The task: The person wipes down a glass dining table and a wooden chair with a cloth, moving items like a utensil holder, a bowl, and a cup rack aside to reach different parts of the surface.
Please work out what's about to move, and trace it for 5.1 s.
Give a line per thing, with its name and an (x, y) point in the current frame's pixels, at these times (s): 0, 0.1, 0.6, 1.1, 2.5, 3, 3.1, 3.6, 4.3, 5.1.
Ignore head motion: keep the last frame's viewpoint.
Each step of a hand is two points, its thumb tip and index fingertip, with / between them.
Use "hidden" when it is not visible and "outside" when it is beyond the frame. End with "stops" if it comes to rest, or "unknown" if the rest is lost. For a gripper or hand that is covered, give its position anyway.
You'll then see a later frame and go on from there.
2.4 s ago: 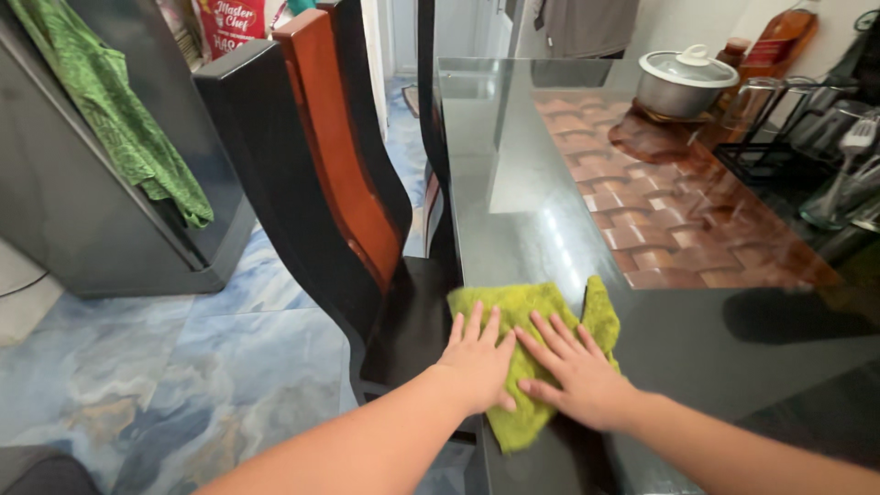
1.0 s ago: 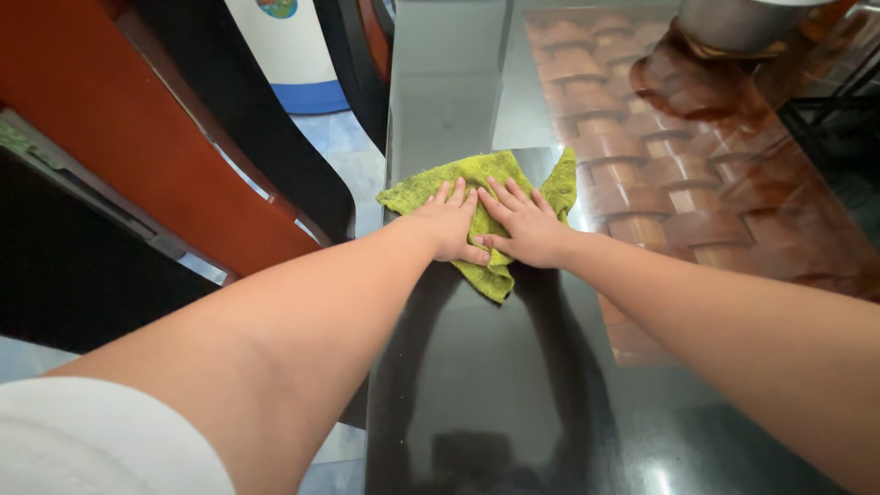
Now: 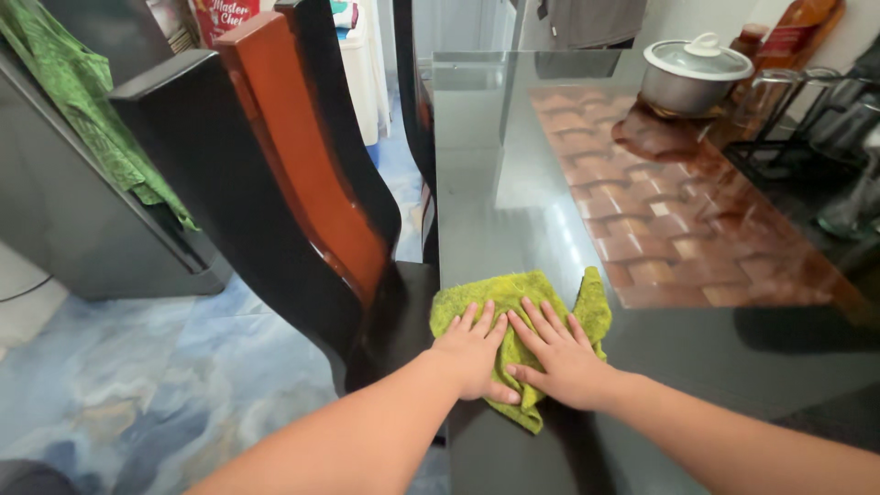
green cleaning cloth: (520, 337) (523, 349) (598, 417) (487, 444) (723, 372) (509, 298) (505, 296) (659, 282) (835, 379) (664, 314)
left hand: (512, 406)/(501, 313) (515, 420)/(506, 322) outside/(589, 384) outside/(456, 407) (703, 435)/(711, 344) (504, 358)/(493, 279) (502, 352)/(484, 274) (664, 329)/(652, 257) (820, 428)/(835, 357) (658, 330)/(656, 281)
right hand: (512, 373)/(512, 314) (515, 385)/(516, 324) (584, 460)/(601, 389) (446, 489)/(463, 401) (699, 395)/(720, 334) (495, 327)/(499, 271) (492, 322)/(491, 265) (655, 305)/(662, 258) (817, 396)/(852, 357) (659, 319)/(667, 265)

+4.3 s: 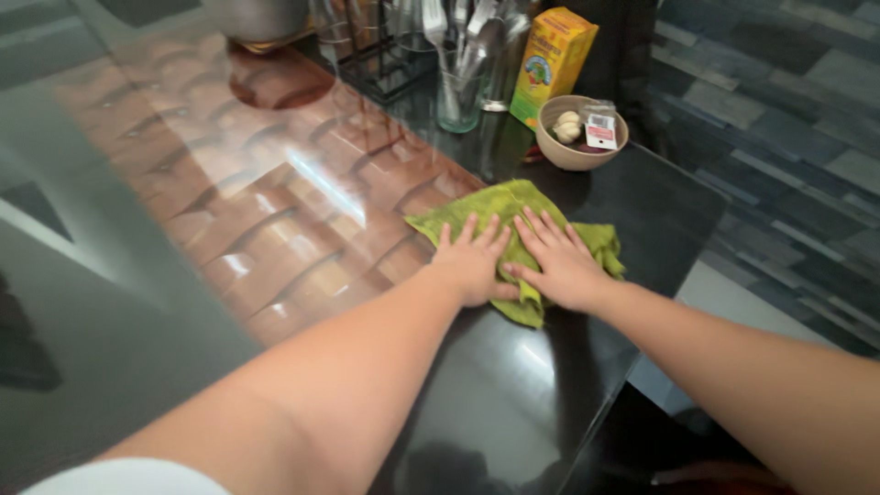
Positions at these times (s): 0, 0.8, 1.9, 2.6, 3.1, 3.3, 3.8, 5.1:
green cleaning cloth: (512, 247) (363, 281) (476, 211) (473, 158) (424, 179) (466, 163) (476, 177) (646, 208)
drinking glass holding forks: (461, 96) (461, 96) (468, 85) (398, 111) (350, 108) (342, 112) (345, 117) (357, 112)
left hand: (516, 300)/(505, 227) (361, 306)/(340, 250) (492, 87)/(441, 56) (420, 111)/(374, 78) (370, 101)/(315, 74) (360, 106)/(308, 81) (370, 112)/(307, 88) (570, 141)/(555, 145)
right hand: (507, 271)/(516, 218) (363, 288)/(342, 227) (461, 223)/(445, 189) (447, 151)/(459, 122) (404, 201)/(391, 174) (432, 170)/(430, 146) (440, 186)/(435, 159) (609, 207)/(620, 182)

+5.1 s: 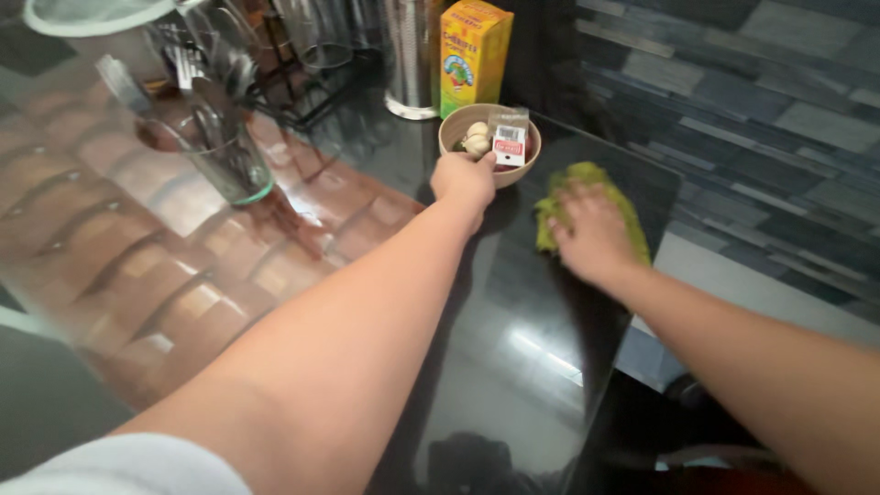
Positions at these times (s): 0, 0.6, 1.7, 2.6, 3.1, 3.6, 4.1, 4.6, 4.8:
green cleaning cloth: (591, 216) (575, 218) (554, 234) (564, 228) (547, 219) (573, 204) (559, 160) (474, 224) (549, 229)
beige bowl of garlic and onions: (490, 143) (383, 176) (332, 209) stops
red chili peppers: (454, 166) (454, 166) (454, 166) (446, 149) (442, 141) hidden hidden hidden hidden
left hand: (493, 153)/(480, 158) (374, 207)/(366, 193) (446, 218)/(448, 198) (431, 187)/(428, 167) (460, 188)/(456, 166) (470, 174)/(462, 156) (457, 194)/(465, 193) (352, 158)/(355, 141) (303, 197)/(296, 181)
right hand: (550, 221)/(559, 188) (536, 222)/(541, 191) (515, 231)/(524, 198) (543, 249)/(535, 222) (535, 247)/(527, 219) (544, 219)/(537, 187) (520, 152)/(539, 124) (447, 250)/(433, 214) (501, 240)/(502, 206)

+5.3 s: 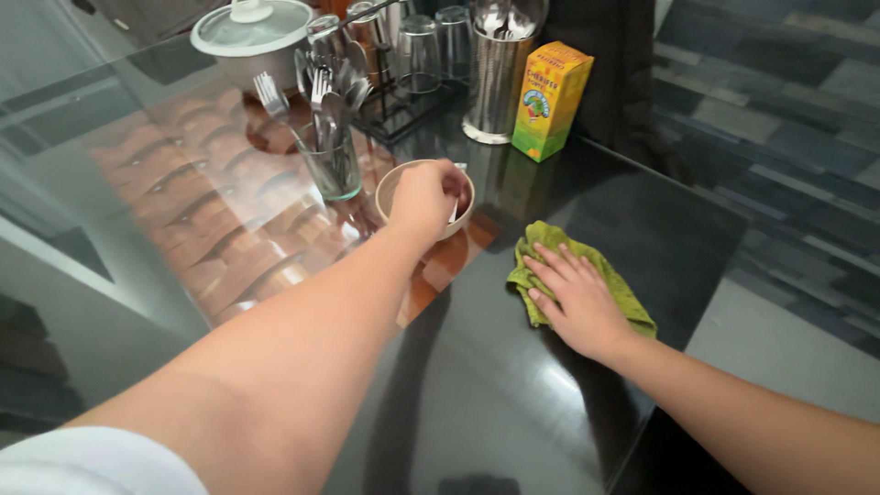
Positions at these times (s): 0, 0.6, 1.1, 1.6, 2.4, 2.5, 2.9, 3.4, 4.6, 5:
green cleaning cloth: (575, 282) (579, 282) (570, 282) (568, 249) (522, 223) (549, 203) (670, 225) (652, 190) (616, 252) (668, 210)
beige bowl of garlic and onions: (425, 199) (425, 199) (425, 199) (442, 199) (439, 186) (448, 178) (427, 134) stops
yellow Cherifer box: (550, 100) (550, 100) (550, 100) (550, 100) (550, 100) (550, 100) (550, 100) (541, 86) (578, 82) (588, 77)
small packet with barcode label: (455, 197) (436, 183) (431, 181) (614, 131) stops
left hand: (454, 192)/(463, 184) (432, 210)/(430, 179) (412, 199)/(413, 170) (435, 219)/(419, 219) (425, 202)/(426, 203) (427, 182)/(379, 181) (547, 95)/(518, 50) (551, 81)/(503, 56) (588, 86)/(543, 53) (472, 98)/(451, 66)
right hand: (532, 294)/(529, 257) (534, 293)/(531, 258) (525, 295)/(519, 259) (518, 257)/(521, 233) (481, 236)/(482, 205) (528, 226)/(533, 204) (632, 227)/(650, 215) (617, 182)/(639, 158) (567, 261)/(576, 224) (627, 197)/(655, 175)

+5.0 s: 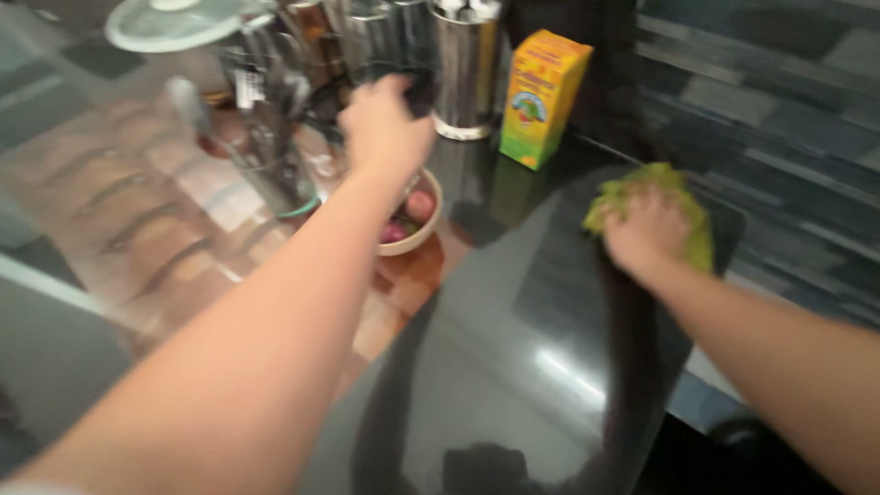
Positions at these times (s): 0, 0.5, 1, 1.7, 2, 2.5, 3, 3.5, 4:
green cleaning cloth: (649, 217) (615, 234) (516, 335) (523, 262) (499, 293) (504, 266) (428, 299) (434, 238) (446, 145)
beige bowl of garlic and onions: (401, 213) (391, 206) (568, 167) (602, 151) stops
perforated steel utensil holder: (466, 74) (466, 74) (466, 74) (466, 74) (459, 59) (374, 174) (222, 275) (190, 253) (190, 253)
left hand: (431, 113)/(405, 78) (356, 223)/(352, 204) (535, 172)/(537, 159) (480, 70)/(455, 47) (468, 28)/(452, 6) (407, 138)/(367, 124) (239, 245)/(192, 242) (279, 218)/(237, 150) (405, 252)/(367, 226)
right hand: (605, 205)/(633, 180) (560, 243)/(577, 205) (498, 381)/(483, 315) (501, 289)/(497, 243) (468, 323)/(461, 274) (480, 292)/(482, 250) (392, 331)/(376, 292) (393, 258)/(390, 225) (414, 153)/(443, 119)

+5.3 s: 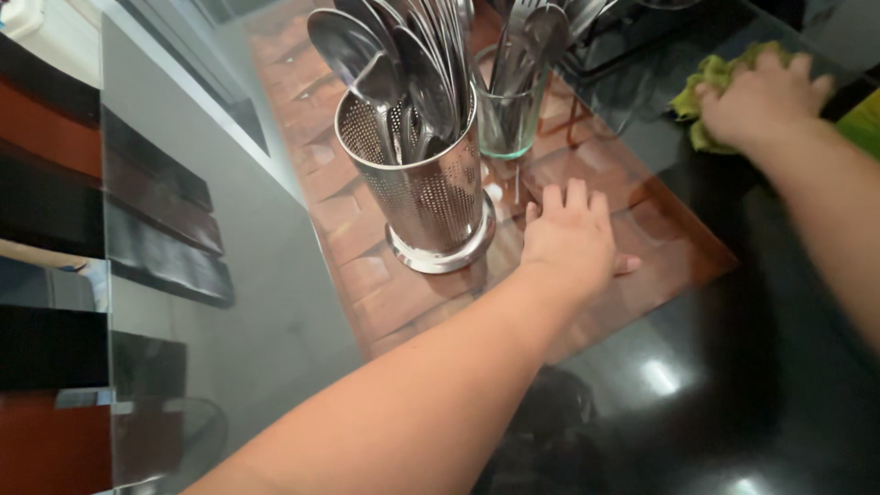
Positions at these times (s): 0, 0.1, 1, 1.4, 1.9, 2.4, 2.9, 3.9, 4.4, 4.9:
green cleaning cloth: (736, 99) (754, 92) (755, 104) (733, 114) (657, 131) (690, 118) (721, 124) (648, 259) (582, 295) (731, 276)
perforated steel utensil holder: (422, 179) (422, 179) (422, 179) (422, 179) (422, 179) (422, 179) (422, 179) (422, 179) (422, 179) (469, 190)
left hand: (634, 269)/(592, 200) (634, 269)/(592, 200) (632, 267)/(589, 197) (633, 269)/(591, 196) (633, 267)/(591, 196) (630, 267)/(589, 199) (634, 262)/(590, 190) (598, 230)/(611, 168) (458, 234)/(403, 208) (501, 181)/(391, 141)
right hand: (708, 95)/(742, 80) (726, 66)/(766, 47) (735, 72)/(790, 45) (706, 96)/(738, 68) (617, 129)/(622, 98) (655, 114)/(669, 88) (686, 109)/(711, 81) (584, 285)/(567, 253) (531, 312)/(510, 275) (663, 265)/(680, 219)

